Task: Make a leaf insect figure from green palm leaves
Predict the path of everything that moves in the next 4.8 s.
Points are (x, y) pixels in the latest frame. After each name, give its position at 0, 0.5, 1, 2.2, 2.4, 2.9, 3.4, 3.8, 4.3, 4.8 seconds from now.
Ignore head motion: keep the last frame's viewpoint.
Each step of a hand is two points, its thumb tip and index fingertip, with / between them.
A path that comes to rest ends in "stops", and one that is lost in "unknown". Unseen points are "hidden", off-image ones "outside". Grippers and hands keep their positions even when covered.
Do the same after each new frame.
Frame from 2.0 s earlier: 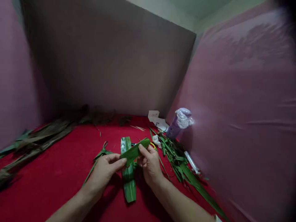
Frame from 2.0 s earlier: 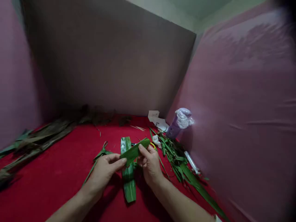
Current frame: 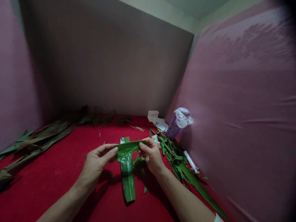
folded green palm leaf strip: (129, 148) (129, 148) (128, 148) (131, 149) (131, 149) (124, 153) (117, 151) (118, 148) (119, 162) (118, 153)
left hand: (119, 149)/(118, 147) (119, 150)/(118, 147) (118, 151)/(117, 150) (123, 153)/(125, 156) (125, 157)/(126, 157) (122, 152)/(124, 153) (113, 140)/(112, 139) (115, 140)/(112, 138) (116, 151)/(115, 150) (118, 156)/(119, 152)
right hand: (141, 144)/(144, 145) (141, 143)/(143, 146) (138, 146)/(140, 144) (133, 150)/(133, 150) (132, 152)/(133, 149) (134, 154)/(133, 155) (132, 162)/(126, 162) (136, 156)/(129, 154) (130, 158)/(126, 155) (132, 158)/(128, 157)

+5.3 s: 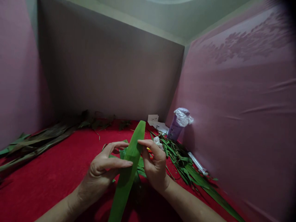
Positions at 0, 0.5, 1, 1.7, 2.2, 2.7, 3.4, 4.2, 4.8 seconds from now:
folded green palm leaf strip: (130, 163) (130, 162) (128, 148) (129, 156) (128, 158) (129, 158) (127, 157) stops
left hand: (125, 164)/(132, 165) (127, 163)/(132, 159) (127, 159)/(120, 152) (129, 159)/(128, 162) (129, 160)/(127, 166) (130, 160)/(129, 164) (122, 160)/(120, 161) (125, 160)/(125, 161) (125, 159)/(124, 161)
right hand: (144, 149)/(138, 143) (140, 152)/(137, 146) (133, 159)/(134, 150) (129, 158)/(131, 158) (129, 157)/(132, 157) (131, 156)/(133, 155) (134, 155)/(136, 153) (133, 160)/(130, 158) (131, 160)/(129, 153)

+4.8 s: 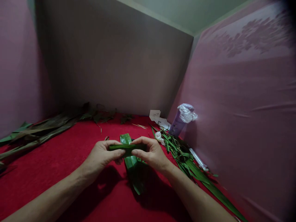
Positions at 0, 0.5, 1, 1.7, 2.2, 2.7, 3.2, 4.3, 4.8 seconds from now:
left hand: (127, 152)/(126, 153) (126, 150)/(125, 149) (124, 144)/(124, 145) (126, 148)/(128, 147) (126, 151)/(128, 150) (123, 149)/(126, 145) (120, 147)/(122, 147) (125, 148)/(128, 141) (126, 147)/(126, 142)
right hand: (133, 153)/(130, 146) (133, 150)/(135, 149) (137, 146)/(139, 145) (137, 146)/(140, 146) (134, 149)/(135, 148) (137, 150)/(133, 148) (134, 148)/(131, 148) (133, 150)/(133, 150) (132, 147)/(133, 150)

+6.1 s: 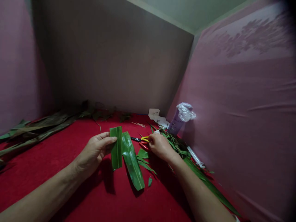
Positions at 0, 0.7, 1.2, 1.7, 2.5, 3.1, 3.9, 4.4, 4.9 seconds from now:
folded green palm leaf strip: (116, 147) (110, 146) (106, 142) (107, 143) (108, 144) (108, 145) (107, 146) (109, 149) (109, 149)
scissors with red and yellow handles: (143, 141) (148, 141) (143, 150) (144, 149) (144, 152) (144, 151) (141, 153) stops
left hand: (120, 138)/(121, 137) (115, 137)/(115, 136) (112, 135)/(110, 135) unknown
right hand: (149, 141)/(148, 144) (143, 147)/(140, 134) (149, 143)/(133, 150) (150, 142)/(133, 149) (151, 141)/(132, 151) (156, 139)/(135, 154) (150, 144)/(132, 154) (149, 142)/(131, 154) (144, 148)/(134, 154)

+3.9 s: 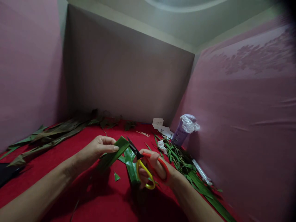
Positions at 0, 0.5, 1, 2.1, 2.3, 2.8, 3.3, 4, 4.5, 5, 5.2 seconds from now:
folded green palm leaf strip: (115, 154) (116, 156) (116, 156) (127, 157) (131, 158) (131, 151) (130, 156) (135, 151) stops
scissors with red and yellow handles: (146, 162) (146, 164) (147, 163) (154, 150) stops
left hand: (120, 149)/(118, 152) (121, 152)/(118, 155) (121, 152)/(118, 155) (129, 150)/(132, 151) (131, 153)/(134, 152) (133, 155)/(134, 151) (129, 150)/(134, 154) (129, 152)/(129, 150) (130, 153)/(131, 150) (127, 152)/(130, 150) (127, 152)/(131, 151)
right hand: (154, 154)/(137, 162) (154, 152)/(136, 162) (149, 157)/(139, 163) (131, 161)/(132, 158) (130, 163)/(132, 164) (137, 161)/(137, 164) (140, 157)/(138, 157) (142, 151)/(143, 148) (143, 153)/(143, 153) (145, 155)/(143, 153) (146, 154)/(144, 151)

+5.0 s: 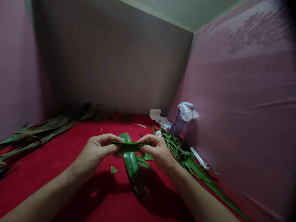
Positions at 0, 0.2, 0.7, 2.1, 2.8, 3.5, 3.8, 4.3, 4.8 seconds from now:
folded green palm leaf strip: (129, 147) (129, 146) (128, 148) (130, 145) (130, 148) (131, 153) stops
left hand: (121, 145)/(124, 143) (121, 146)/(125, 144) (121, 145)/(125, 145) (123, 147)/(124, 143) (126, 149)/(125, 149) (126, 155)/(126, 156) (127, 159)/(129, 162) (132, 154)/(129, 159) (131, 155)/(129, 158)
right hand: (140, 147)/(139, 145) (141, 146)/(139, 143) (141, 147)/(138, 144) (140, 147)/(139, 143) (139, 149)/(137, 145) (140, 152)/(135, 150) (138, 155)/(133, 149) (131, 152)/(130, 153) (134, 154)/(129, 158)

